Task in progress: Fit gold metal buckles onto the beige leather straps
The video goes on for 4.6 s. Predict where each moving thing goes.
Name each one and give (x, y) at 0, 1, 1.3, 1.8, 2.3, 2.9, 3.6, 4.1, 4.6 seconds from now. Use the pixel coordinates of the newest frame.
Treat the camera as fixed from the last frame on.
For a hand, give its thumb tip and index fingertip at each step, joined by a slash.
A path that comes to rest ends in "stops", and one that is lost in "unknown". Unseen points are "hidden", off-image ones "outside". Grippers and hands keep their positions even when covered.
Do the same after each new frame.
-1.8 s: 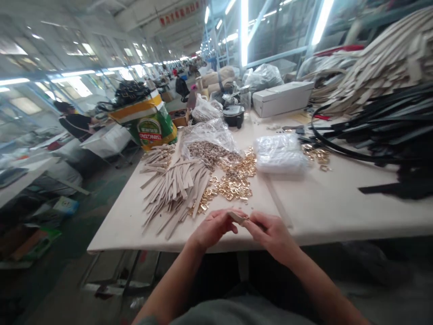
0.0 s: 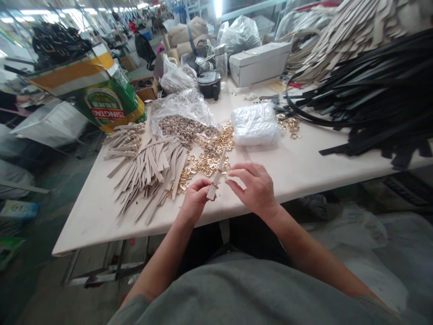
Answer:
beige leather strap: (217, 176) (238, 150) (232, 152) (237, 152) (240, 149) (224, 153) (212, 157) (209, 159) (214, 168)
small beige keeper loop: hidden hidden hidden hidden (223, 145) (207, 160) (214, 176) (218, 177) (222, 181)
left hand: (215, 187)/(213, 186) (207, 168)/(207, 168) (211, 156)/(210, 154) (214, 152)/(215, 150) (223, 149)/(225, 150) (209, 161)/(204, 158) (215, 176)/(208, 177) (218, 179)/(213, 175) (221, 186)/(219, 181)
right hand: (224, 180)/(225, 177) (240, 170)/(239, 174) (238, 173)/(237, 177) (241, 171)/(239, 175) (243, 171)/(241, 175) (228, 174)/(229, 178) (218, 177)/(219, 182) (218, 181)/(221, 186) (222, 187)/(225, 192)

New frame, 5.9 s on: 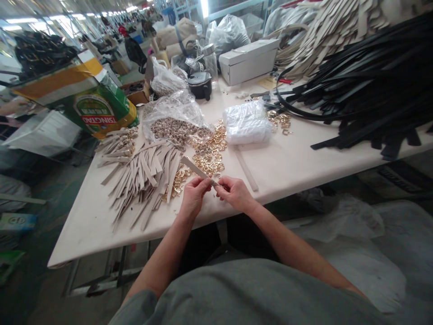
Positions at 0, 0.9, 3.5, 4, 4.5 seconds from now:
beige leather strap: (200, 172) (207, 172) (118, 160) (124, 155) hidden
left hand: (210, 180)/(210, 178) (217, 183)/(219, 180) (125, 167)/(121, 154) (123, 157)/(123, 149) (116, 160)/(114, 151)

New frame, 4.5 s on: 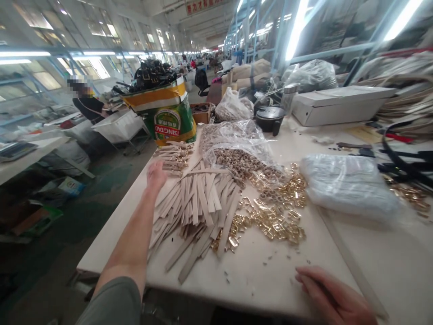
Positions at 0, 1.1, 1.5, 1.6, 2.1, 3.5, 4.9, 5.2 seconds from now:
beige leather strap: hidden outside outside outside outside outside (332, 271) (334, 268)
left hand: (168, 172)/(169, 162) outside/(281, 315) outside/(273, 300) outside/(266, 290) (275, 323)/(265, 294) outside (267, 210)/(265, 213) (239, 181)/(242, 183)
right hand: (306, 282)/(299, 273) outside/(312, 307) outside outside outside outside (330, 267)/(332, 276) (337, 268)/(335, 274)

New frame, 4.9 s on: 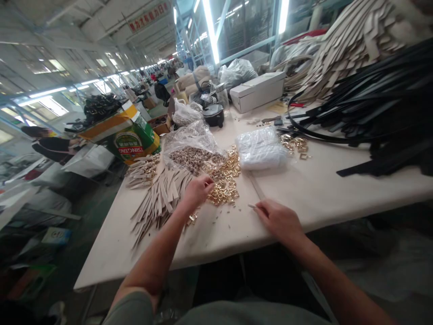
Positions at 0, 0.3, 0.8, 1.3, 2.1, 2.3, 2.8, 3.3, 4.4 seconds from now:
beige leather strap: (257, 209) (257, 207) (260, 209) (245, 220) (238, 233) (238, 237) (248, 209) (251, 207) (239, 213)
small beige keeper loop: hidden hidden (213, 189) (231, 213) hidden hidden hidden hidden hidden
left hand: (213, 185)/(213, 188) (196, 172)/(199, 173) (213, 186)/(209, 188) (228, 211)/(225, 213) (243, 242)/(236, 236) (235, 234)/(232, 232) (226, 202)/(224, 200) (232, 200)/(232, 200) (231, 200)/(229, 199)
right hand: (255, 207)/(258, 212) (258, 206)/(259, 210) (256, 207)/(257, 210) (240, 217)/(238, 219) (237, 237)/(232, 225) (237, 237)/(239, 240) (252, 213)/(250, 217) (254, 210)/(253, 215) (239, 216)/(236, 218)

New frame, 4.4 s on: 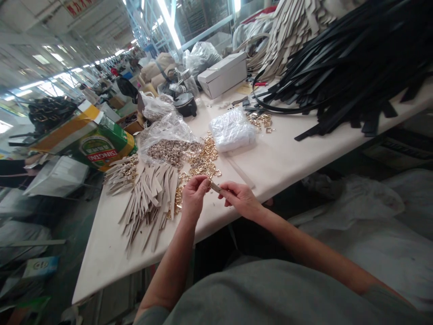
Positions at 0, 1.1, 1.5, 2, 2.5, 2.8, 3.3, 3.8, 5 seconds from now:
beige leather strap: (219, 190) (217, 189) (216, 190) (214, 189) (218, 191) (215, 199) (218, 203) (217, 179) (223, 158)
gold metal buckle: (209, 183) (219, 189) (218, 191) (222, 190) (225, 190) (223, 199) (217, 207) (210, 202) (230, 176)
left hand: (210, 180)/(209, 179) (219, 190)/(213, 190) (215, 189)/(211, 191) (220, 192)/(218, 192) (217, 194)/(221, 190) (215, 203)/(220, 195) (218, 207)/(219, 200) (213, 192)/(212, 191) (194, 168)/(194, 168)
right hand: (219, 192)/(218, 195) (218, 194)/(223, 202) (220, 198)/(225, 204) (220, 194)/(226, 203) (224, 192)/(234, 202) (223, 200)/(232, 210) (219, 206)/(231, 212) (220, 185)/(219, 182) (227, 176)/(228, 180)

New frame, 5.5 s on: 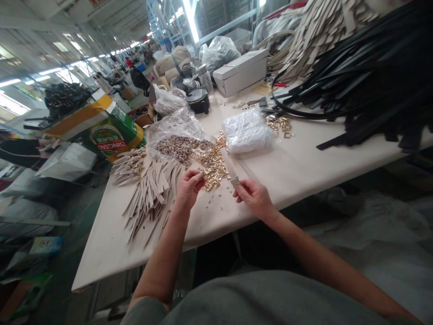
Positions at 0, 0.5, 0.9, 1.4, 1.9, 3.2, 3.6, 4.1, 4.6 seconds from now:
beige leather strap: (231, 170) (214, 174) (214, 179) (216, 186) (213, 185) (218, 184) (218, 182) (219, 180) (224, 188)
gold metal buckle: (237, 188) (222, 193) hidden hidden hidden hidden hidden hidden hidden
small beige keeper loop: (202, 174) (216, 188) (222, 192) (222, 195) (223, 196) (223, 192) stops
left hand: (203, 174)/(199, 174) (215, 189)/(213, 186) (222, 196)/(220, 191) (221, 198)/(221, 194) (221, 200)/(221, 195) (224, 200)/(224, 189) (221, 192)/(220, 188) (223, 190)/(219, 191) (223, 196)/(221, 192)
right hand: (233, 185)/(235, 191) (220, 193)/(224, 199) (226, 197)/(229, 203) (226, 199)/(233, 205) (227, 199)/(229, 204) (228, 195)/(224, 196) (227, 194)/(225, 195) (227, 196)/(228, 199) (228, 195)/(229, 199)

